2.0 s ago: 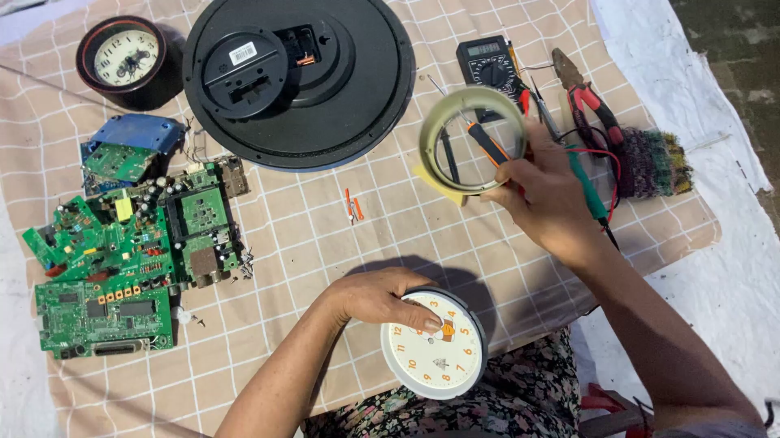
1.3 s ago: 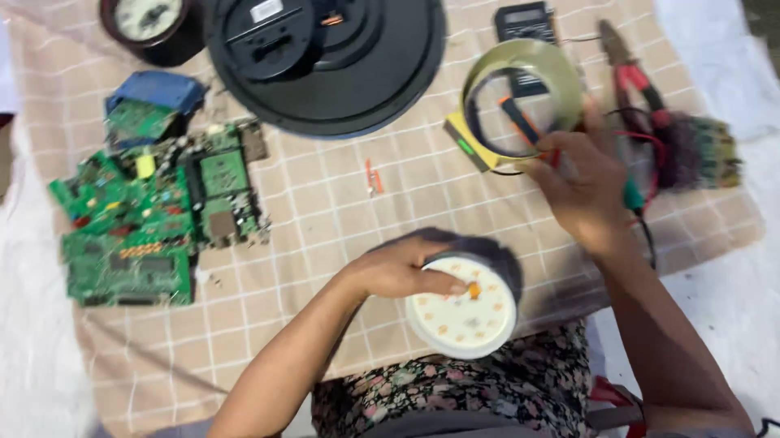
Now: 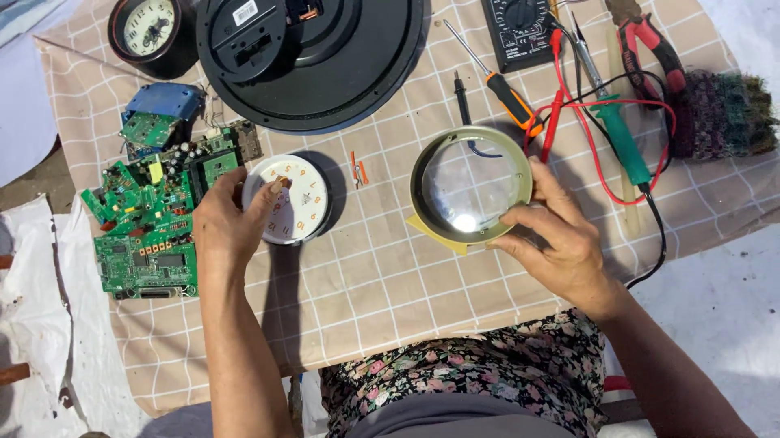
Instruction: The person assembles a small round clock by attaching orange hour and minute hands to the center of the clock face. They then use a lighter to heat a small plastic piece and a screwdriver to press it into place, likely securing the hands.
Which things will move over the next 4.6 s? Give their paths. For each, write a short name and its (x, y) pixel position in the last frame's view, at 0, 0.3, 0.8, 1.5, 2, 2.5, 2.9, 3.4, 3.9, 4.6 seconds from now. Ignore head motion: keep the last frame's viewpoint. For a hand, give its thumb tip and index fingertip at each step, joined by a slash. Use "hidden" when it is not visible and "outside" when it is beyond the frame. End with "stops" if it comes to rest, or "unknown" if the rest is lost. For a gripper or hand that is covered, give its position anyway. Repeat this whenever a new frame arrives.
olive green round clock casing with clear front: (472, 186) (472, 197) (466, 208) (469, 214) (464, 226) (478, 225) (472, 230) (477, 234) (526, 92) (514, 75)
left hand: (277, 184)/(249, 172) (304, 207)/(284, 177) (427, 211)/(426, 171) (435, 234)/(414, 181) (439, 224)/(426, 195) (451, 243)/(428, 175) (429, 241)/(429, 176) (443, 243)/(431, 185) (374, 278)/(361, 230) (251, 266)/(238, 247)
right hand: (494, 236)/(505, 223) (495, 248)/(506, 230) (494, 269)/(505, 243) (500, 212)/(519, 168) (501, 213)/(515, 178) (513, 207)/(525, 179) (501, 247)/(530, 189) (505, 247)/(527, 188) (562, 89)/(553, 84) (431, 146)/(431, 126)

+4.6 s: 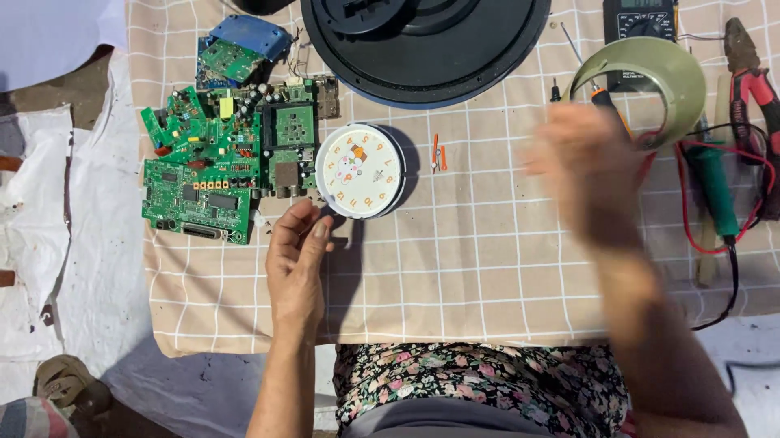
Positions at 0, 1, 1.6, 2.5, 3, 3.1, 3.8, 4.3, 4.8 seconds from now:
small white clock face with orange numerals: (360, 170) (371, 171) (474, 130) (374, 93) (379, 100) (378, 99) (385, 100) stops
left hand: (321, 228)/(307, 205) (323, 221)/(309, 200) (449, 126)/(453, 119) (359, 98)/(360, 96) (367, 100)/(366, 105) (365, 100)/(364, 105) (371, 108)/(372, 99) (366, 107)/(367, 97) (370, 103)/(368, 106)
right hand: (539, 149)/(546, 128) (394, 168)/(402, 132) (495, 130)/(509, 96) (508, 115)/(510, 108) (463, 158)/(456, 150) (457, 161)/(449, 157) (448, 145)/(434, 138) (440, 151)/(431, 143) (438, 150)/(434, 148)

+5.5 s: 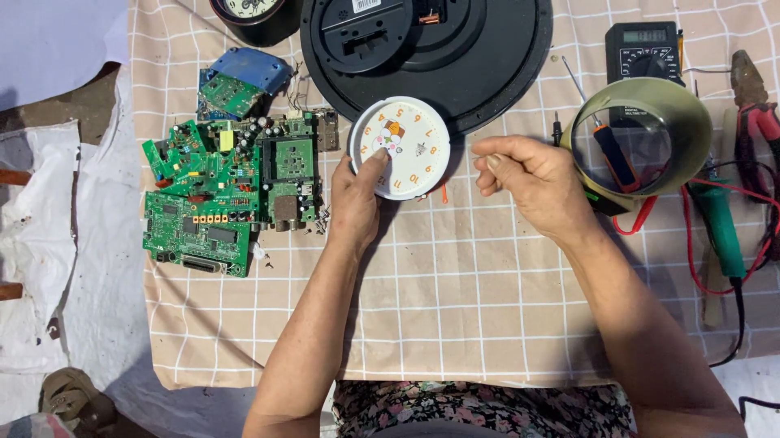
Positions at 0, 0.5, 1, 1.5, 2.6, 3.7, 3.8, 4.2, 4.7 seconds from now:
small white clock face with orange numerals: (400, 148) (420, 158) (426, 162) (432, 166) (438, 171) (446, 180) stops
thin pale clock pointer: (452, 183) (467, 173) (463, 170) (466, 174) (466, 172) (456, 176) stops
left hand: (382, 150)/(379, 148) (404, 157)/(401, 151) (413, 164)/(407, 146) (418, 166)/(412, 149) (424, 171)/(422, 165) (440, 185)/(429, 161) stops
right hand: (492, 158)/(480, 145) (475, 173)/(472, 165) (466, 175)/(458, 154) (473, 174)/(474, 164) (478, 167)/(470, 159) (468, 176)/(464, 167) stops

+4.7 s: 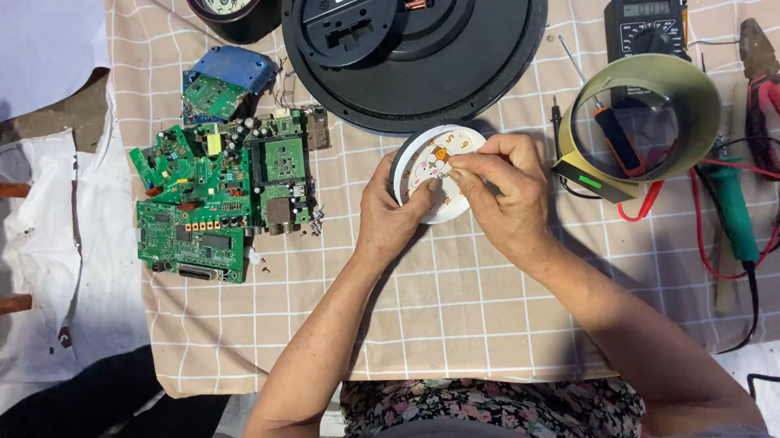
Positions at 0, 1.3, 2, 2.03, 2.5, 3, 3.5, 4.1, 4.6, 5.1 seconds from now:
right hand: (457, 167)/(453, 160) (456, 168)/(457, 164) (452, 174)/(473, 144) (452, 174)/(477, 141) (453, 182)/(478, 126) (457, 186)/(477, 141) (455, 187)/(475, 141) (456, 190)/(475, 147) (456, 184)/(476, 146) (454, 184)/(473, 146)

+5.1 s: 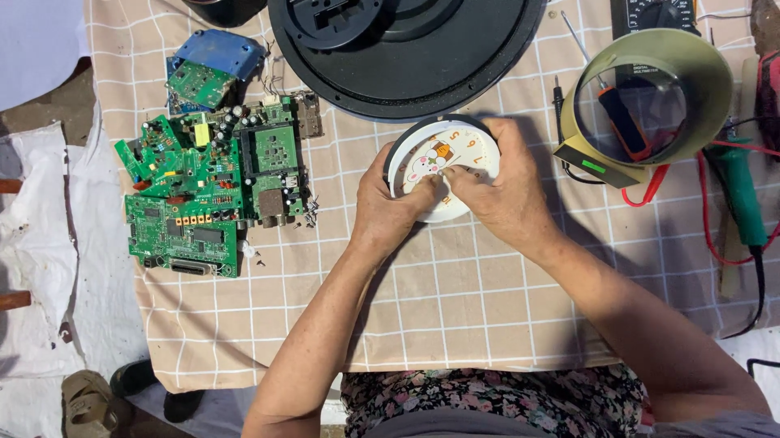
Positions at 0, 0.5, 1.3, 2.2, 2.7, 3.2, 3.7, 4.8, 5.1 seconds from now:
small white clock face with orange numerals: (444, 169) (443, 170) (436, 167) (359, 124) (371, 129) (380, 133) (407, 149) (423, 162) (429, 165)
thin pale clock pointer: (452, 162) (452, 164) (447, 160) (362, 112) (375, 119) (385, 123) (413, 138) (433, 152) (439, 154)
short orange hour hand: hidden hidden hidden (440, 172) (440, 173) (453, 177) (454, 156) (435, 163) (439, 166)
left hand: (433, 180)/(423, 145) (433, 177)/(423, 146) (427, 150)/(425, 146) (348, 120)/(346, 118) (361, 123)/(356, 122) (369, 125)/(366, 124) (399, 142)/(392, 138) (419, 152)/(412, 145) (422, 159)/(414, 151)
right hand: (451, 171)/(471, 131) (451, 174)/(472, 129) (485, 119)/(460, 120) (446, 174)/(441, 171) (442, 190)/(434, 158) (450, 176)/(445, 167) (471, 148)/(466, 143) (457, 156)/(463, 152) (455, 161)/(459, 156)

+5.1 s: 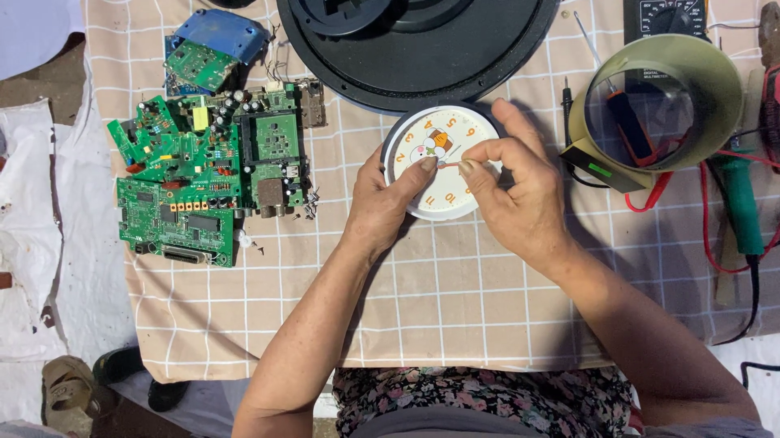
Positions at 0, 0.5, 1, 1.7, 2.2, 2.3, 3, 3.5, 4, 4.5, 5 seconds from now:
small white clock face with orange numerals: (441, 163) (448, 169) (449, 171) (458, 175) (456, 173) (456, 174) (456, 178) (453, 175) (445, 164) (363, 117) (378, 124)
thin pale clock pointer: (452, 152) (458, 158) (456, 161) (464, 166) (463, 164) (461, 164) (462, 168) (460, 166) (411, 138) (361, 108) (377, 112)
short orange hour hand: (452, 164) (459, 168) (461, 169) (473, 170) (472, 169) (471, 168) (471, 172) (468, 171) (455, 158) (367, 107) (384, 113)
left hand: (435, 156)/(426, 147) (451, 170)/(436, 149) (448, 177)/(435, 151) (456, 184)/(446, 154) (455, 184)/(446, 156) (456, 183)/(446, 157) (453, 186)/(446, 157) (456, 183)/(446, 158) (446, 172)/(433, 147) (344, 116)/(350, 111) (358, 123)/(366, 115)
right hand: (468, 159)/(473, 154) (472, 165)/(477, 159) (470, 168)/(498, 124) (468, 176)/(490, 127) (468, 176)/(489, 132) (466, 177)/(486, 132) (467, 179)/(488, 142) (465, 180)/(486, 137) (473, 155)/(490, 113) (438, 172)/(428, 161) (428, 185)/(424, 185)

